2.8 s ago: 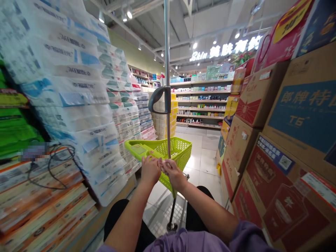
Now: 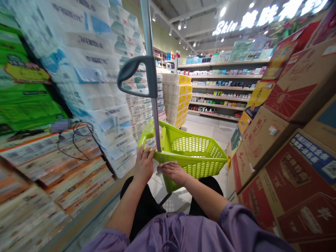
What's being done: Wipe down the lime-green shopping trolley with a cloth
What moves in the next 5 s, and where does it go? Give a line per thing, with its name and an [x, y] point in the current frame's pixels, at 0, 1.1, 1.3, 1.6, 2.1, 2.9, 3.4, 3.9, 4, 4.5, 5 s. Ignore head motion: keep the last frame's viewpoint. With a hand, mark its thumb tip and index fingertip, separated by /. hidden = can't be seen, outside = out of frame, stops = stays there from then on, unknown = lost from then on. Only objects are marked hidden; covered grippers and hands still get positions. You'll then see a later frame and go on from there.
lime-green shopping trolley: [184, 154] [184, 152] [184, 151] [184, 151] [185, 151] [183, 146] [185, 146] [183, 149] stops
small greyish-white cloth: [160, 168] [159, 170] [157, 154] [165, 156] [167, 152] [179, 150] [176, 150] [159, 152] [158, 151] [156, 146] [174, 147]
left hand: [150, 159]/[156, 149] [150, 158]/[157, 148] [151, 158]/[157, 148] [151, 158]/[156, 148] [152, 157]/[157, 147] [152, 151]/[154, 140] [158, 151]/[157, 141] [159, 157]/[159, 144] [157, 155]/[158, 143] [158, 154]/[161, 147] [163, 157]/[160, 146]
right hand: [165, 172]/[156, 170] [164, 175]/[158, 173] [164, 167]/[157, 164] [171, 159]/[163, 154] [172, 157]/[167, 148] [185, 155]/[179, 147] [181, 155]/[175, 146] [160, 154]/[155, 151] [158, 153]/[154, 151] [157, 141]/[152, 139] [174, 151]/[170, 143]

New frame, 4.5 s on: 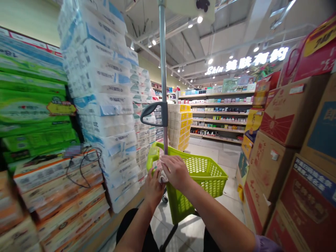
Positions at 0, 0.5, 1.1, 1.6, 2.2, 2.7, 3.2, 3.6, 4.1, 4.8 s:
lime-green shopping trolley: [189, 176] [186, 176] [185, 167] [181, 159] [184, 161] [189, 163] [193, 167] [196, 169] [192, 168] [188, 166]
small greyish-white cloth: [162, 172] [179, 173] [182, 173] [186, 166] [202, 173] [195, 174] [190, 179] [188, 183] [197, 189] [185, 187]
left hand: [163, 181]/[166, 173] [167, 185]/[165, 172] [161, 171]/[161, 164] [162, 165]/[163, 160] [160, 163]/[161, 156] [179, 179]/[176, 170] [183, 187]/[182, 179] [189, 193]/[187, 181] [191, 201]/[195, 189] [178, 191]/[178, 182]
right hand: [163, 166]/[159, 164] [179, 178]/[175, 169] [182, 176]/[179, 171] [188, 170]/[185, 165] [203, 175]/[200, 171] [197, 180]/[193, 172] [192, 183]/[188, 175] [192, 187]/[188, 181] [200, 192]/[194, 186] [189, 191]/[182, 187]

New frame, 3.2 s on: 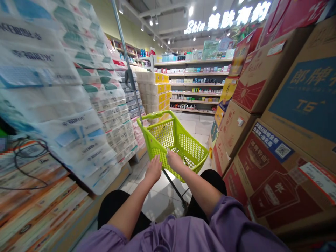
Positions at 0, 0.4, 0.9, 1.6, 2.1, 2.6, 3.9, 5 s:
lime-green shopping trolley: [171, 143] [173, 145] [170, 144] [165, 142] [166, 140] [165, 153] [162, 149] [158, 150]
small greyish-white cloth: [168, 154] [166, 159] [174, 162] [163, 162] [177, 156] [182, 153] [176, 131] [156, 126]
left hand: [161, 163]/[160, 155] [166, 167]/[164, 157] [169, 173]/[172, 162] [157, 167]/[156, 159] [168, 157]/[168, 155] [162, 157]/[161, 160] [150, 137]/[148, 131] [149, 135]/[147, 129]
right hand: [169, 157]/[166, 151] [169, 162]/[166, 156] [177, 164]/[171, 160] [167, 165]/[160, 162] [180, 158]/[174, 155] [187, 154]/[179, 152] [180, 133]/[174, 131] [157, 129]/[155, 126]

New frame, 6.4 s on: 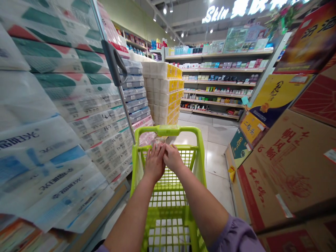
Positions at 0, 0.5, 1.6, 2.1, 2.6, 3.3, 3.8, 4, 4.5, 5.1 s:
small greyish-white cloth: [159, 143] [155, 142] [136, 147] [137, 146] [150, 144] [147, 143] [157, 144] [148, 143] [152, 144] [140, 144]
left hand: [163, 159]/[165, 145] [160, 154]/[160, 145] [150, 155]/[144, 146] [144, 153]/[146, 143] [153, 155]/[158, 146] [157, 154]/[154, 144] [161, 156]/[160, 146] [159, 155]/[156, 145] [158, 155]/[156, 145] [150, 155]/[145, 147]
right hand: [163, 151]/[159, 146] [165, 153]/[160, 148] [167, 150]/[166, 145] stops

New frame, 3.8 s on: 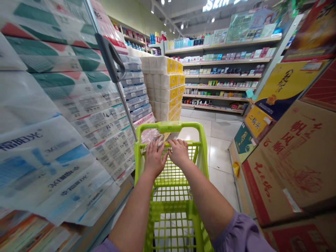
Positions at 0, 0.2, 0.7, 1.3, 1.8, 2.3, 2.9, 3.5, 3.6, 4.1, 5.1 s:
small greyish-white cloth: [159, 141] [149, 140] [154, 142] [141, 141] [157, 141] [149, 137] [164, 140] [170, 141] [168, 142] [174, 141] [193, 138]
left hand: [163, 153]/[162, 143] [161, 152]/[158, 142] [160, 152]/[158, 142] [152, 152]/[146, 144] [163, 153]/[161, 142] [161, 152]/[158, 141] [164, 152]/[164, 143] [162, 154]/[159, 143] [162, 154]/[159, 144] [160, 154]/[158, 144] [154, 156]/[151, 146]
right hand: [169, 150]/[168, 141] [169, 149]/[168, 142] [169, 149]/[168, 142] [169, 149]/[168, 142] [169, 149]/[168, 142] [169, 150]/[168, 142] [166, 152]/[162, 139] [170, 150]/[169, 140] [169, 150]/[166, 140] [175, 148]/[171, 140] [189, 144]/[190, 134]

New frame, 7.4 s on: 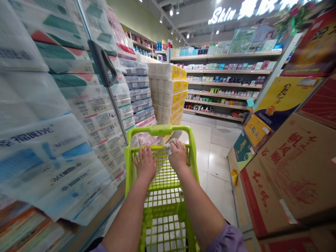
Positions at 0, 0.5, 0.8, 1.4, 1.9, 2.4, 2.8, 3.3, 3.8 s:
small greyish-white cloth: [170, 146] [159, 150] [172, 146] [164, 147] [174, 144] [190, 141] [177, 144] [172, 143] [158, 146]
right hand: [171, 154]/[169, 144] [164, 156]/[162, 145] [174, 152]/[172, 144] [165, 150]/[165, 144] [173, 147]/[171, 144] [189, 145]/[186, 139] [178, 146]/[175, 142] [175, 146]/[172, 143] [162, 155]/[157, 147]

